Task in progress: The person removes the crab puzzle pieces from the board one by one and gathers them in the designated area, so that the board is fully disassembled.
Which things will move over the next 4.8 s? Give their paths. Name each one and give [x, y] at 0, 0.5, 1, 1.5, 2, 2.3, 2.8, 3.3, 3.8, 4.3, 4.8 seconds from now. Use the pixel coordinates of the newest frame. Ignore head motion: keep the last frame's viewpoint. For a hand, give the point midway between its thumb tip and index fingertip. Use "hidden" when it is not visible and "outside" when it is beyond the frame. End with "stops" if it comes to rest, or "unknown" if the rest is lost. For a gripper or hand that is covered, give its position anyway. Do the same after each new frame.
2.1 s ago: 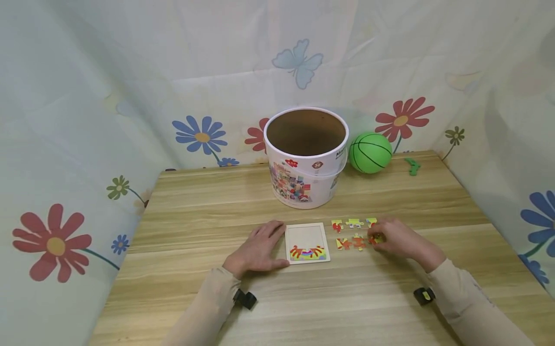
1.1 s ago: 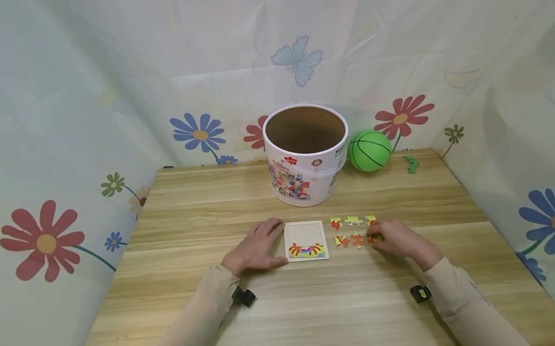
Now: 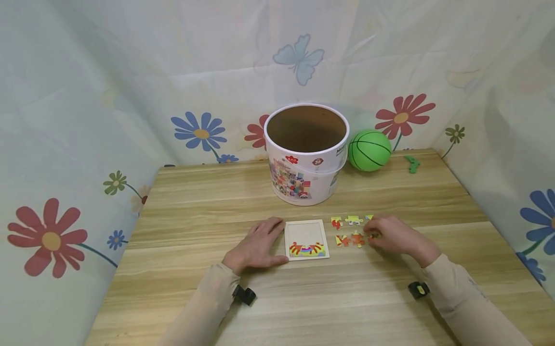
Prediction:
right hand: [358, 236] [338, 233] [321, 234] [308, 238] [298, 242] [293, 243] [289, 247] stops

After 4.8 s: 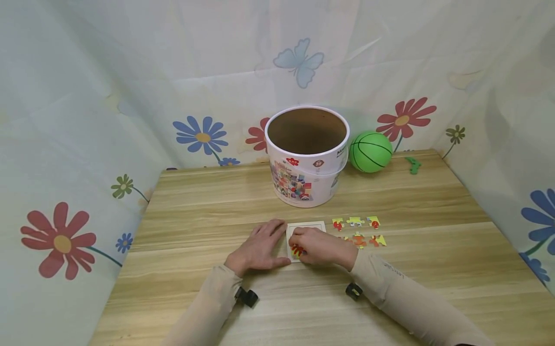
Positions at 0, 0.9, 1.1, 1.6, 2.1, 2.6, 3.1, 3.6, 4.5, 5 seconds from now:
yellow corner puzzle piece with red crab legs: [297, 251] [296, 249] [298, 248] [307, 246] [318, 245] [330, 248] [340, 253] [346, 259] [348, 264] [348, 264]
right hand: [290, 251] [289, 249] [290, 248] [298, 246] [310, 245] [322, 248] [331, 253] [337, 258] [340, 262] [340, 263]

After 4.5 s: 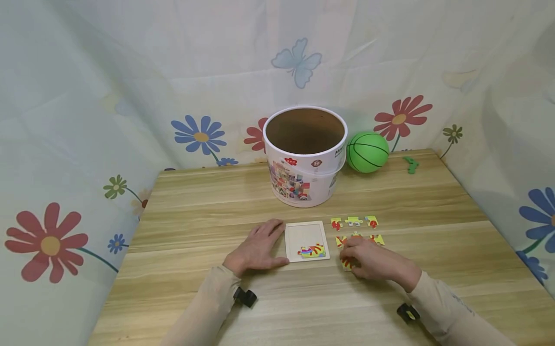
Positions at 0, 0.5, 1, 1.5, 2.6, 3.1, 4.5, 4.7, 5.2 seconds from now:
right hand: [339, 262] [338, 263] [338, 261] [325, 252] [302, 249] [298, 251] stops

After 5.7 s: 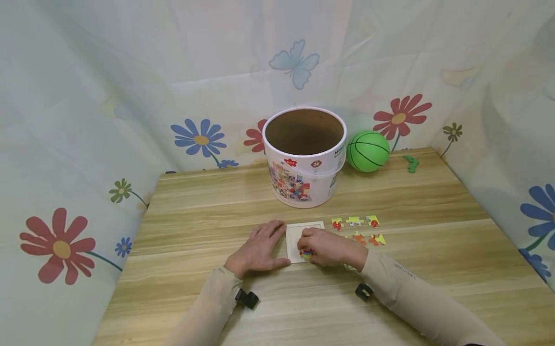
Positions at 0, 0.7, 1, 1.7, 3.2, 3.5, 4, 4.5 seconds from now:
puzzle piece with purple and blue stripes: [307, 253] [308, 250] [309, 249] [312, 248] [336, 241] [343, 244] [355, 251] [362, 256]
right hand: [298, 252] [298, 250] [298, 249] [300, 248] [325, 242] [331, 247] [344, 250] [351, 253]

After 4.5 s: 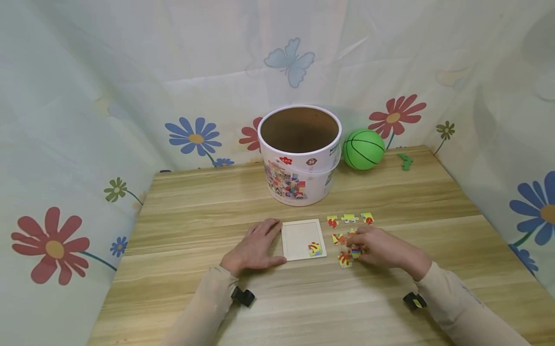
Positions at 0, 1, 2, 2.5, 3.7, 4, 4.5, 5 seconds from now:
puzzle piece with purple and blue stripes: [356, 253] [362, 259] stops
right hand: [346, 251] [353, 259] [353, 260] [346, 252] [317, 246] [312, 247] [307, 249] [305, 249]

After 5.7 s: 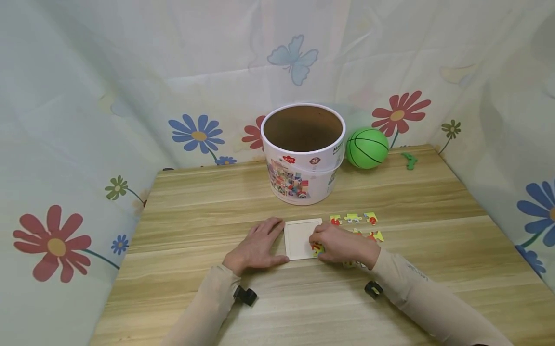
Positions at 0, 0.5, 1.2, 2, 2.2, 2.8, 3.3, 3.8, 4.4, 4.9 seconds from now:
yellow and blue corner puzzle piece with crab legs: [318, 248] [318, 249] [318, 248] [323, 245] [328, 243] [340, 241] [352, 242] [360, 244] [371, 249] [378, 254]
right hand: [308, 249] [308, 249] [309, 249] [313, 245] [318, 244] [332, 242] [340, 245] [348, 245] [359, 248] [367, 251]

